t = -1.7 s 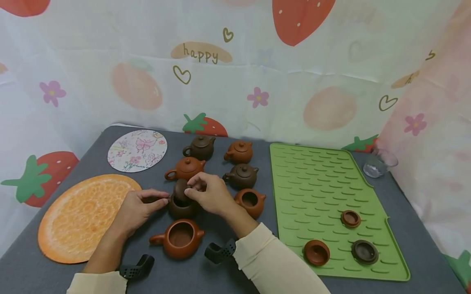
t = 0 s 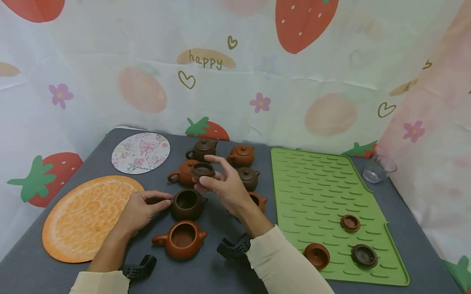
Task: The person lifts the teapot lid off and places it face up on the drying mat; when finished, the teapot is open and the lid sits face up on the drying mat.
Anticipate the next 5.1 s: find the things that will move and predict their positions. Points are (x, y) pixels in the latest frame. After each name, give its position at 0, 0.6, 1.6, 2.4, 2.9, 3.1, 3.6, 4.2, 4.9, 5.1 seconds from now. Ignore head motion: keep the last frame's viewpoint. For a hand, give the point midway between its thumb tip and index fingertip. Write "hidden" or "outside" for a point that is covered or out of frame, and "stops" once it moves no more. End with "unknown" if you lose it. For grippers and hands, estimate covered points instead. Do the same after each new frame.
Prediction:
dark brown teapot lid: (203, 171) (223, 169) (278, 187) (310, 195) (320, 205) (318, 209) (315, 217) (316, 223) (319, 228) (319, 228)
right hand: (203, 165) (219, 167) (266, 183) (298, 190) (308, 197) (306, 201) (303, 208) (305, 214) stops

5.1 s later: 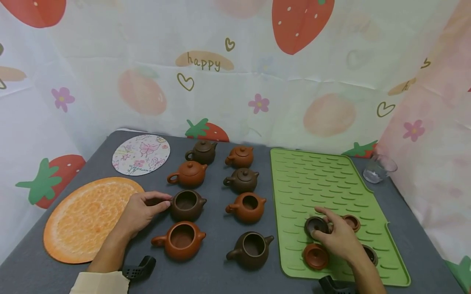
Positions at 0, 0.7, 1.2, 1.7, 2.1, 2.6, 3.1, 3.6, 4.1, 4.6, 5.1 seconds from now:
right hand: (305, 214) (313, 203) (311, 177) (293, 157) (274, 152) (254, 157) (244, 165) (241, 169) (240, 170) (242, 167) (245, 167)

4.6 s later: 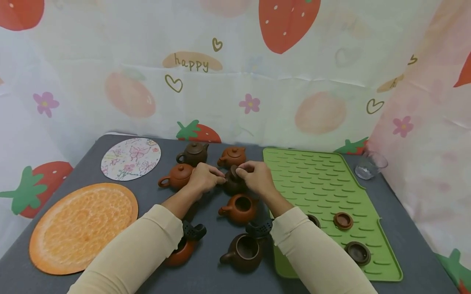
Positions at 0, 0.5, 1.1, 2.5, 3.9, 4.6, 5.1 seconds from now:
small dark brown teapot lid: (235, 171) (237, 171) (243, 166) (275, 157) (327, 173) (332, 192) (331, 197)
right hand: (234, 168) (237, 168) (241, 159) (267, 156) (314, 170) (319, 188) (318, 193)

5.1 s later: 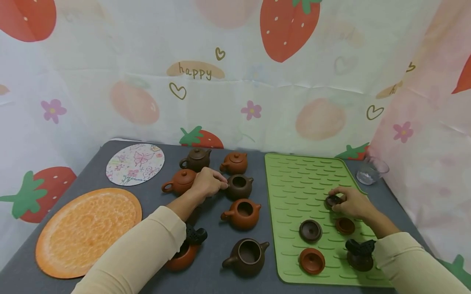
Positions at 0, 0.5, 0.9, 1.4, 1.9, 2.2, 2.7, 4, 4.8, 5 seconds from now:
left hand: (225, 182) (225, 182) (224, 178) (216, 162) (198, 155) (189, 154) (178, 160) (175, 178) stops
right hand: (320, 198) (320, 199) (322, 195) (319, 180) (308, 168) (296, 162) (272, 155) (213, 158) (195, 165) (191, 163)

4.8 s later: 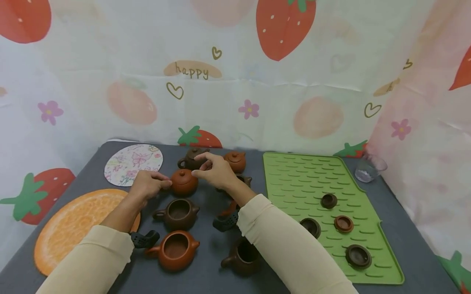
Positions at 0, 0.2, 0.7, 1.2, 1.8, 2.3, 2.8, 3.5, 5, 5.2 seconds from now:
red clay teapot lid: (183, 176) (183, 176) (182, 175) (180, 175) (181, 168) (185, 168) (187, 165) (189, 161) (232, 151) (243, 152)
right hand: (193, 165) (189, 163) (182, 168) (181, 169) (186, 166) (188, 160) (186, 162) (189, 160) (229, 153) (238, 153)

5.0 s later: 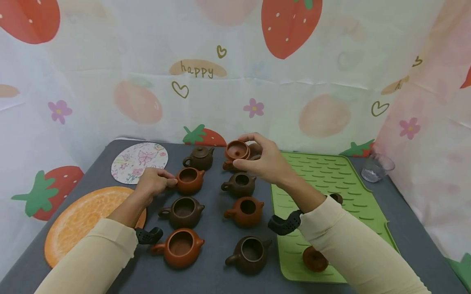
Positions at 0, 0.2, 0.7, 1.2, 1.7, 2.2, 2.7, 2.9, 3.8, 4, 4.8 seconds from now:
red clay teapot lid: (237, 150) (247, 151) (274, 157) (290, 162) (297, 170) (302, 183) (305, 192) (305, 194) stops
left hand: (178, 178) (178, 178) (178, 179) (178, 178) (178, 178) (178, 179) (178, 179) (178, 178) (178, 177) (179, 170) (196, 148)
right hand: (234, 151) (242, 152) (268, 158) (283, 162) (290, 170) (294, 180) (295, 188) (296, 190) (297, 192) (299, 188) (289, 163)

